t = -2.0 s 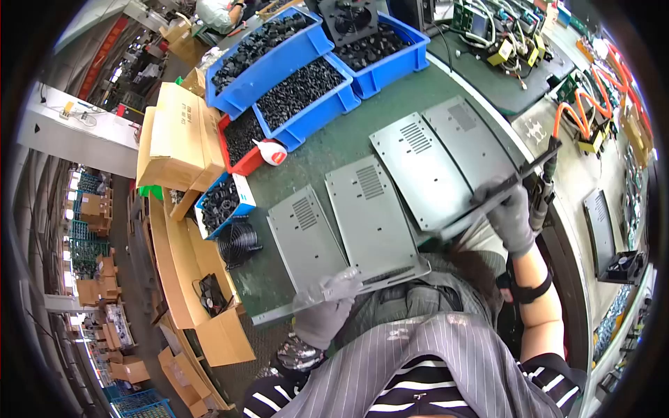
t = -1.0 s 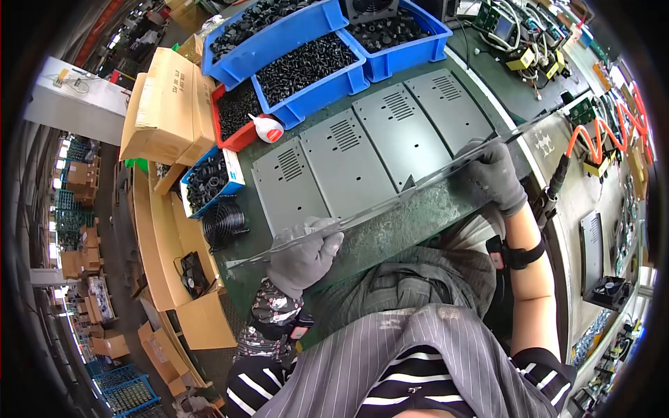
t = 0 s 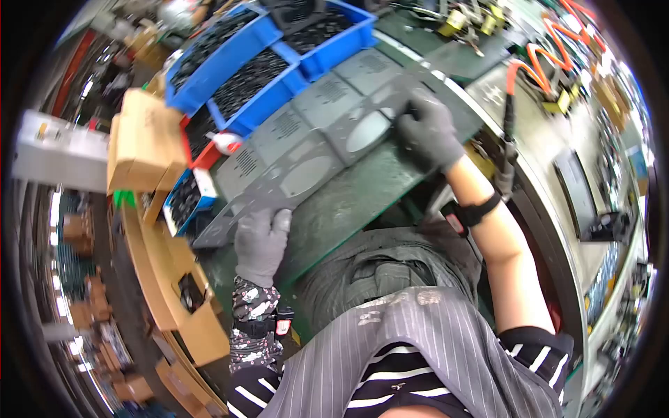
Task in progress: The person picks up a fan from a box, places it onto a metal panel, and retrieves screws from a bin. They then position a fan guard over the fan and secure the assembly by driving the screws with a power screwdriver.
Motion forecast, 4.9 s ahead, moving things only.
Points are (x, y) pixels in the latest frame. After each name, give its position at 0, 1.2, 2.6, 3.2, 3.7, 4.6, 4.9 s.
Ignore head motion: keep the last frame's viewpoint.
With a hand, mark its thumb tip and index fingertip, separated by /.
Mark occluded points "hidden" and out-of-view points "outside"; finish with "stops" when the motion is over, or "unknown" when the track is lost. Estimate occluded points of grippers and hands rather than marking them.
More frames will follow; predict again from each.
grey bent metal panel: (243, 185) (271, 210) stops
grey bent metal panel: (291, 152) (311, 174) stops
grey bent metal panel: (340, 115) (362, 134) stops
grey bent metal panel: (378, 82) (411, 100) stops
left hand: (288, 216)/(280, 206) (175, 223)/(176, 231) (152, 212)/(166, 214) (167, 193)/(177, 196) (150, 207)/(154, 205) (162, 212)/(158, 211) (168, 226)/(165, 224)
right hand: (405, 116)/(399, 103) (458, 146)/(452, 142) (454, 141)/(453, 134) (457, 141)/(459, 131) (464, 144)/(465, 130) (446, 137)/(449, 125) (477, 148)/(480, 137)

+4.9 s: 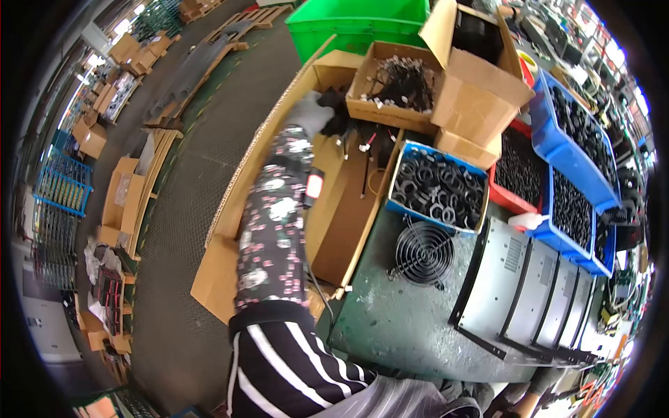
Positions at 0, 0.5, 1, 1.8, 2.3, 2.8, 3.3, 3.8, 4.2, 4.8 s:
black square cooling fan: (330, 107) (306, 177) (285, 165) (613, 257) (588, 304) stops
black square cooling fan: (334, 120) (304, 189) (269, 186) (605, 270) (571, 306) stops
black square cooling fan: (265, 213) (265, 213) (265, 213) (265, 213) (265, 213) (265, 213) (277, 197) (279, 186) (287, 196) (592, 286)
left hand: (327, 111)/(319, 102) (308, 166)/(291, 147) (267, 138)/(268, 136) (636, 246)/(621, 236) (589, 272)/(585, 259) (346, 182)/(327, 147) (288, 228)/(253, 183) (293, 210)/(267, 168) (297, 226)/(276, 175) (612, 278)/(622, 300)
right hand: (558, 354)/(562, 348) (562, 346)/(563, 341) (559, 345)/(560, 338) (573, 338)/(574, 335) (575, 341)/(577, 337) (562, 345)/(564, 339) (557, 346)/(561, 338) (559, 346)/(563, 338) (559, 345)/(563, 337) (566, 345)/(567, 340)

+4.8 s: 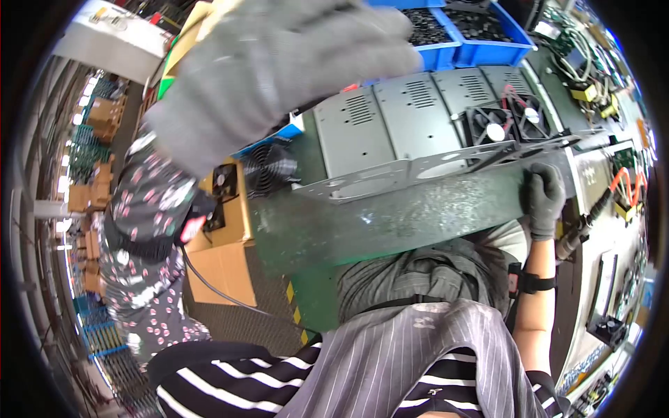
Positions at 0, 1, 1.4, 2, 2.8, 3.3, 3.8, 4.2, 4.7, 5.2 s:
black square cooling fan: (308, 102) (423, 131) stops
black square cooling fan: (213, 216) (208, 219) (205, 215) (108, 116) (354, 154) stops
handful of black screws: hidden hidden hidden hidden hidden hidden (371, 19) (351, 7) hidden hidden
left hand: (329, 64)/(408, 53) (212, 221)/(206, 220) (211, 223)/(206, 224) (109, 171)/(98, 161) (316, 101)/(327, 87) (370, 41)/(378, 17) (374, 27)/(374, 14) (362, 1)/outside outside (498, 135)/(481, 109)

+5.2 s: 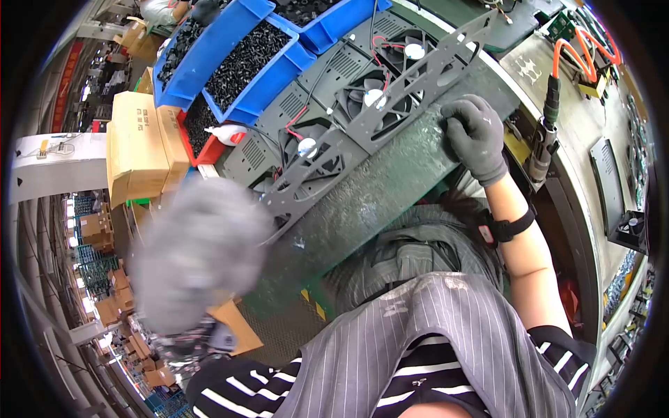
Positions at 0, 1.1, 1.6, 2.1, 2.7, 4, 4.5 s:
power screwdriver with orange hose: (545, 136) (546, 147) (561, 210) (574, 238) (489, 215) (460, 246) (472, 248)
left hand: (211, 253)/(231, 197) (339, 217)/(327, 203) (340, 215)/(334, 202) (386, 185)/(378, 172) (371, 162)/(390, 152) (367, 231)/(379, 201) (229, 258)/(203, 241)
right hand: (455, 120)/(451, 113) (571, 124)/(539, 121) (540, 209)/(534, 169) (570, 263)/(561, 225) (503, 239)/(479, 209) (476, 299)/(452, 236) (472, 314)/(456, 245)

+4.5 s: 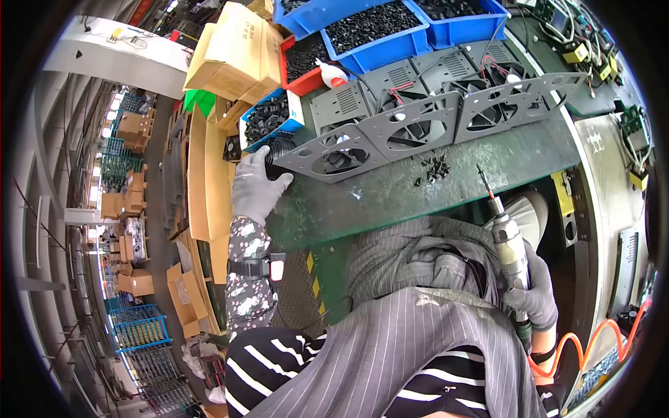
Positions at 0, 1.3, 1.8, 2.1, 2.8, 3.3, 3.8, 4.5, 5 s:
black square cooling fan: (513, 84) (513, 84) (513, 84) (513, 84) (513, 84) (513, 84) (518, 82) (539, 98) (544, 92)
power screwdriver with orange hose: (511, 256) (523, 264) (557, 237) (570, 220) (597, 181) (593, 168) stops
round black wire fan guard: (278, 157) (376, 195) (497, 146) (518, 135) (548, 104) stops
left hand: (285, 176)/(267, 149) (371, 181)/(364, 168) (518, 143)/(512, 131) (535, 136)/(538, 123) (540, 112)/(551, 94) (513, 60)/(518, 58) (523, 99)/(536, 94) (518, 91)/(540, 79) (541, 85)/(547, 83)
right hand: (509, 297)/(505, 241) (522, 318)/(514, 250) (554, 276)/(552, 214) (569, 256)/(560, 203) (602, 198)/(587, 175) (599, 191)/(583, 166) (595, 194)/(580, 172) (601, 193)/(580, 171) (601, 195)/(582, 178)

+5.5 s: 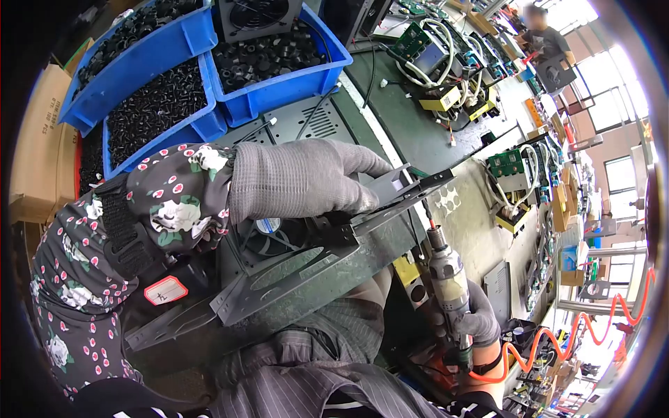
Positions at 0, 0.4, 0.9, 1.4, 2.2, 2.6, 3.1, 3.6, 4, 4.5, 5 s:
grey bent metal panel: (340, 141) (340, 141) (340, 141) (370, 157) (381, 156) (386, 160) (397, 162) (406, 171) (406, 173) (412, 192) (405, 251)
black square cooling fan: (385, 188) (392, 190) (380, 200) (405, 195) (418, 199) (420, 204) (429, 206) (431, 213) (427, 211) (428, 229) (417, 257)
power screwdriver with orange hose: (450, 284) (453, 285) (451, 299) (427, 287) (418, 299) (457, 285) (445, 299) (429, 311) (412, 305) (402, 315) (363, 338)
round black wire fan guard: (387, 190) (387, 190) (387, 190) (387, 190) (400, 191) (406, 194) (418, 198) (424, 207) (425, 207) (427, 227) (422, 258)
left hand: (370, 205)/(385, 177) (371, 211)/(391, 179) (392, 202)/(376, 166) (404, 201)/(364, 184) (413, 197)/(370, 180) (413, 195)/(366, 174) (414, 193)/(368, 175) (415, 196)/(367, 179) (397, 188)/(361, 165) (406, 194)/(358, 179) (250, 380)/(261, 342)
right hand: (462, 329)/(431, 284) (462, 328)/(432, 285) (453, 342)/(432, 292) (420, 303)/(412, 284) (412, 325)/(397, 287) (459, 279)/(443, 262) (446, 301)/(431, 287) (429, 329)/(409, 300) (407, 322)/(389, 292) (395, 341)/(380, 307) (361, 368)/(348, 321)

